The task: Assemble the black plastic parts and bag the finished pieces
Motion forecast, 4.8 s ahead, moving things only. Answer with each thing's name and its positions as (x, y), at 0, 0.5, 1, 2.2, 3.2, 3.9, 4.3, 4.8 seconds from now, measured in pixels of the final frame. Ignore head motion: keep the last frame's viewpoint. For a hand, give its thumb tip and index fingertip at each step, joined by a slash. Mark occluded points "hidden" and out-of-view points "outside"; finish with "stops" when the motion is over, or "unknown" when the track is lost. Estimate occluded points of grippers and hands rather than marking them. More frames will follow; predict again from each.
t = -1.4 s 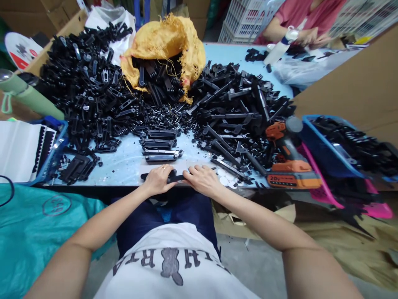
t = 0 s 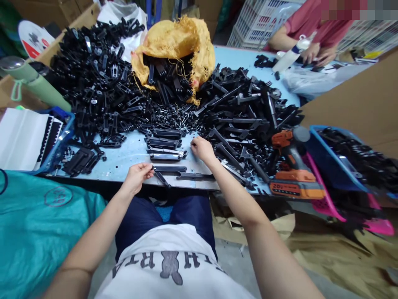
black plastic hinged bracket: (168, 171) (167, 173) (166, 175) (179, 191) (163, 161) (157, 163) stops
long black plastic arm: (194, 177) (194, 177) (191, 179) (198, 194) hidden hidden hidden hidden
black plastic hinged bracket: hidden hidden hidden hidden hidden (183, 118) (182, 168) (185, 176)
left hand: (154, 165)/(151, 168) (158, 166)/(154, 164) (157, 165)/(153, 167) (183, 188)/(173, 185) (169, 169)/(171, 163) (145, 106)/(147, 104) (169, 157)/(173, 142) (177, 175)/(180, 168)
right hand: (194, 146)/(191, 146) (188, 164)/(186, 165) (186, 179)/(182, 169) (200, 198)/(208, 193) (158, 126)/(159, 119) (177, 123)/(174, 111) (184, 173)/(182, 163) (186, 168)/(180, 161)

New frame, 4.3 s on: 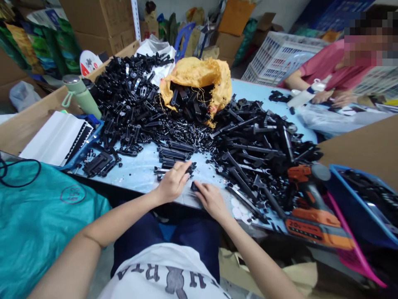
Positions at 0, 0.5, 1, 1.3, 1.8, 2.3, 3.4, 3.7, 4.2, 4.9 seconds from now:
black plastic hinged bracket: (195, 187) (198, 196) (196, 190) (192, 188) (187, 193) (185, 197) (185, 194) (182, 193) stops
long black plastic arm: hidden (249, 204) (249, 204) (249, 204) (219, 201) (204, 205) (207, 206) stops
left hand: (186, 174)/(192, 161) (190, 193)/(193, 186) (189, 191)/(194, 181) (185, 190)/(189, 179) (185, 195)/(190, 190) (195, 210)/(193, 193) (185, 176)/(182, 174) (170, 186)/(167, 184) (169, 193)/(174, 185) (170, 191)/(176, 186)
right hand: (196, 193)/(194, 182) (199, 188)/(193, 180) (194, 198)/(193, 180) (192, 194)/(191, 177) (221, 207)/(220, 201) (203, 209)/(207, 204) (210, 163)/(206, 162) (205, 180)/(205, 180) (201, 193)/(198, 191) (200, 193)/(197, 190)

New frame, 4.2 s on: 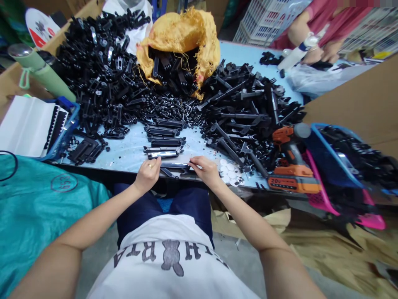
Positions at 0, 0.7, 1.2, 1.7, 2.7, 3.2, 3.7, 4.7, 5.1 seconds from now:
orange and gray cordless drill: (294, 153) (294, 153) (294, 153) (294, 153) (294, 153) (294, 153) (257, 135) (191, 104) (178, 101)
black plastic hinged bracket: (173, 169) (173, 169) (183, 167) (163, 169) (182, 199) (174, 169) (166, 168) hidden hidden
long black plastic arm: (193, 175) (193, 175) (197, 175) (201, 176) (199, 207) hidden hidden hidden hidden
left hand: (160, 168)/(164, 161) (160, 166)/(166, 162) (186, 176)/(184, 166) unknown
right hand: (190, 164)/(188, 163) (189, 164)/(187, 162) (191, 176)/(188, 165) (162, 174)/(155, 162) (204, 198)/(205, 197) (219, 156)/(228, 147) unknown

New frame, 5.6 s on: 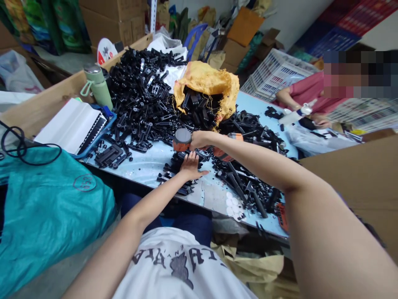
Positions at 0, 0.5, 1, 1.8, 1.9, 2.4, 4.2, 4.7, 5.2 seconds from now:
orange and gray cordless drill: (201, 142) (202, 155) (194, 163) (227, 157) (232, 155) (235, 157) (225, 190) (309, 224) (300, 205)
left hand: (209, 175)/(198, 158) (201, 190)/(195, 171) (201, 191)/(195, 172) (188, 199)/(187, 172) (189, 199)/(188, 172) unknown
right hand: (194, 152)/(195, 151) (192, 166)/(195, 164) (184, 175)/(185, 169) (210, 164)/(211, 160) (217, 160)/(220, 159) (221, 164)/(223, 163) (208, 198)/(208, 192) (279, 208)/(278, 198) (283, 192)/(287, 193)

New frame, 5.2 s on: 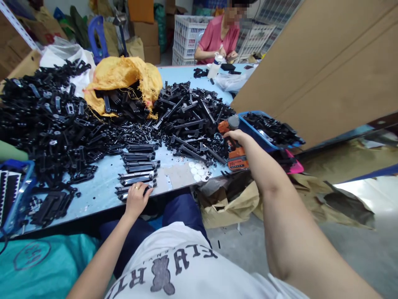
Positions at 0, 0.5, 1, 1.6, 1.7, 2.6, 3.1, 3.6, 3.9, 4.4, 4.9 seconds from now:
bunch of assembled black brackets: (138, 170) (138, 170) (137, 173) (142, 192) (141, 195) outside outside stops
narrow black plastic link: hidden hidden hidden hidden hidden hidden hidden hidden hidden (63, 202) (112, 183)
left hand: (150, 189)/(147, 186) (121, 196)/(121, 195) (119, 203)/(122, 205) (127, 209)/(132, 205) (128, 211)/(131, 206) outside unknown

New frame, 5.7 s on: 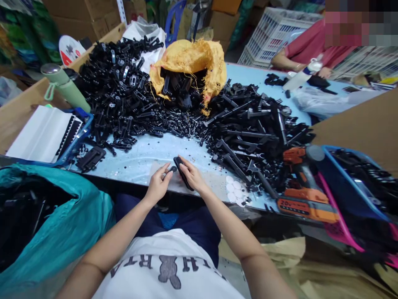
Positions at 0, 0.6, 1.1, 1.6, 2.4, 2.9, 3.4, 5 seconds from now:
black slotted plastic plate: (183, 172) (180, 169) (189, 173) (216, 177) (218, 178) (218, 178) (218, 178) (186, 173)
left hand: (171, 173)/(171, 164) (173, 170)/(177, 161) (174, 178)/(174, 183) unknown
right hand: (179, 166)/(176, 156) (180, 176)/(179, 160) (187, 179)/(184, 164) (205, 184)/(203, 171) (325, 155)/(327, 156) outside (291, 136)/(284, 134) (185, 161)/(181, 155)

